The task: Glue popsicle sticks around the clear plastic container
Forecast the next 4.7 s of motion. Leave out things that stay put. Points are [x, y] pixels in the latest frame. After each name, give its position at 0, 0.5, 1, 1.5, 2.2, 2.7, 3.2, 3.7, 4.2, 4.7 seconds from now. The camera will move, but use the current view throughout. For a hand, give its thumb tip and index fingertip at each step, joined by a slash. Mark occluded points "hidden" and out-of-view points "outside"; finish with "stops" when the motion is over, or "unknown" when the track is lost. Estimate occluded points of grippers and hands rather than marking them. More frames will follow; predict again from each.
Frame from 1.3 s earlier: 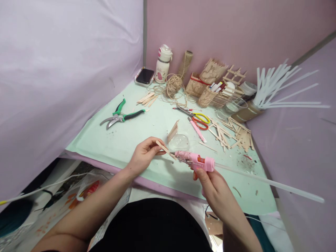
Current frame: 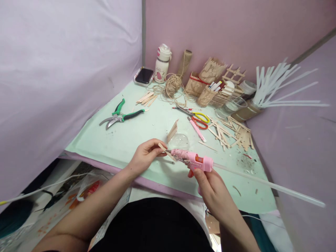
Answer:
pink hot glue gun: [197, 161] [198, 162] [202, 163] [211, 168] [208, 165] stops
wooden popsicle stick: [167, 152] [167, 152] [167, 151] [168, 160] [170, 161] stops
left hand: [165, 148]/[166, 148] [164, 148]/[166, 148] [163, 146]/[165, 147] [161, 157]/[166, 159] [164, 159]/[170, 161] [163, 158]/[169, 161] [163, 159]/[168, 161] stops
right hand: [193, 165]/[188, 175] [195, 166]/[189, 176] [199, 168]/[195, 179] [210, 166]/[201, 183] [208, 164]/[203, 185] [205, 165]/[203, 185] [206, 165]/[204, 184] stops

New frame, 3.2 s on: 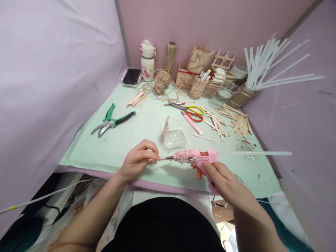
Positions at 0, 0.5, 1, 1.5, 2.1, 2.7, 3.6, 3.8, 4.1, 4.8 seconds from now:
pink hot glue gun: [201, 160] [201, 159] [203, 158] [202, 158] [229, 158] [215, 158] stops
wooden popsicle stick: [164, 160] [164, 159] [164, 158] [164, 158] [154, 143] [166, 148] [178, 147] [179, 145] [177, 143] [177, 141]
left hand: [155, 160]/[161, 161] [155, 159]/[161, 160] [155, 159]/[161, 160] [154, 157]/[159, 159] [150, 142]/[155, 141] [166, 153]/[172, 144] [165, 132]/[165, 134] [170, 130]/[168, 133] [170, 132]/[168, 136] [170, 134]/[168, 138]
right hand: [200, 160]/[201, 178] [201, 160]/[203, 178] [200, 159]/[204, 177] [201, 160]/[203, 177] [229, 162]/[233, 165] [169, 148]/[172, 150] [187, 142]/[190, 147] [188, 141]/[191, 144] [184, 141]/[186, 143] [182, 139]/[185, 140]

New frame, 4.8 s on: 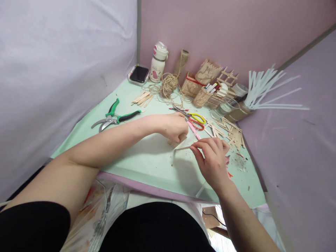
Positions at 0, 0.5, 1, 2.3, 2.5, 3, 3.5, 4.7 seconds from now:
wooden popsicle stick: [185, 148] [184, 145] [183, 144] [184, 143] [184, 143] [184, 143] stops
right hand: [191, 146]/[193, 148] [189, 143]/[191, 144] [189, 139]/[192, 141] [192, 140]/[192, 142] [193, 140]/[194, 144] [192, 138]/[192, 142] [191, 137]/[192, 140] [193, 139]/[190, 137]

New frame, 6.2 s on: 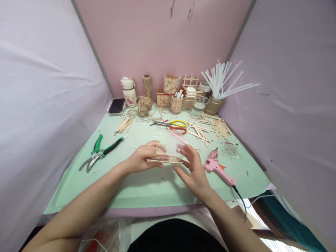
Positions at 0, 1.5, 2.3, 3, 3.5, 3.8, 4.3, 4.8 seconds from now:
wooden popsicle stick: [165, 162] [167, 169] [166, 167] [168, 161] [165, 157] [165, 157] [164, 152] [165, 152]
left hand: [164, 169]/[171, 160] [164, 180]/[176, 166] [163, 179]/[175, 165] [164, 169]/[171, 161] [163, 163]/[170, 158] [163, 162]/[169, 158] [163, 160]/[168, 155] [165, 159]/[172, 154]
right hand: [176, 166]/[185, 145] [181, 169]/[183, 148] [179, 167]/[181, 147] [179, 165]/[182, 145] [180, 162]/[182, 146] [179, 160]/[181, 146] [179, 156]/[180, 148] [178, 160]/[181, 147]

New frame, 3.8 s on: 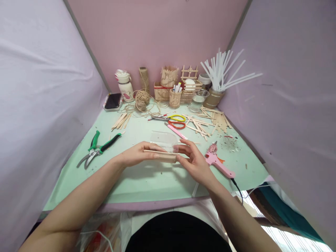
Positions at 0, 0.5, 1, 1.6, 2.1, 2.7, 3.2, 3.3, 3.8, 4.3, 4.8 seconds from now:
wooden popsicle stick: [163, 152] [162, 147] [163, 147] [163, 143] [162, 143] [162, 142] [150, 135] [149, 134] hidden hidden hidden
left hand: [161, 157]/[167, 153] [160, 155]/[166, 150] [162, 154]/[170, 149] [161, 148]/[167, 145] [163, 151]/[168, 146] [161, 150]/[167, 143] [146, 138]/[157, 134] [145, 138]/[156, 135] [151, 135]/[159, 137] [146, 144]/[154, 125] [150, 155]/[161, 129]
right hand: [177, 155]/[179, 141] [177, 151]/[178, 143] [176, 154]/[179, 142] [177, 150]/[179, 142] [176, 150]/[178, 142] [176, 149]/[179, 141] [173, 159]/[182, 138] [165, 163]/[182, 130] [160, 157]/[175, 126] [167, 151]/[179, 126] [166, 152]/[181, 127]

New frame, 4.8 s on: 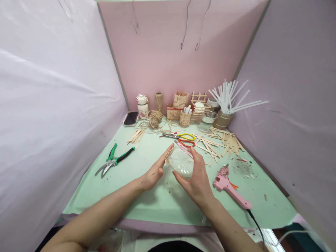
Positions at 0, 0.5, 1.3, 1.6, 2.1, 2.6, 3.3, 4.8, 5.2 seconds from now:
wooden popsicle stick: hidden hidden [166, 155] [164, 153] [162, 159] [167, 167] [168, 164] stops
clear plastic container with popsicle stick wall: [181, 160] [181, 161] [175, 170] [172, 168] [171, 167] [172, 168] [174, 171] [176, 173] [180, 174]
left hand: [163, 169]/[173, 146] [164, 178]/[173, 147] [159, 154]/[181, 161] [161, 160]/[178, 156] [169, 177]/[167, 142] [169, 182]/[173, 147] [171, 183]/[176, 156] [171, 187]/[174, 154] [158, 159]/[167, 150]
right hand: [177, 169]/[191, 147] [178, 171]/[192, 149] [177, 177]/[189, 166] [174, 180]/[185, 167] [176, 187]/[189, 161] [179, 176]/[174, 176] [173, 173]/[170, 171] [175, 179]/[176, 169] [195, 171]/[200, 155]

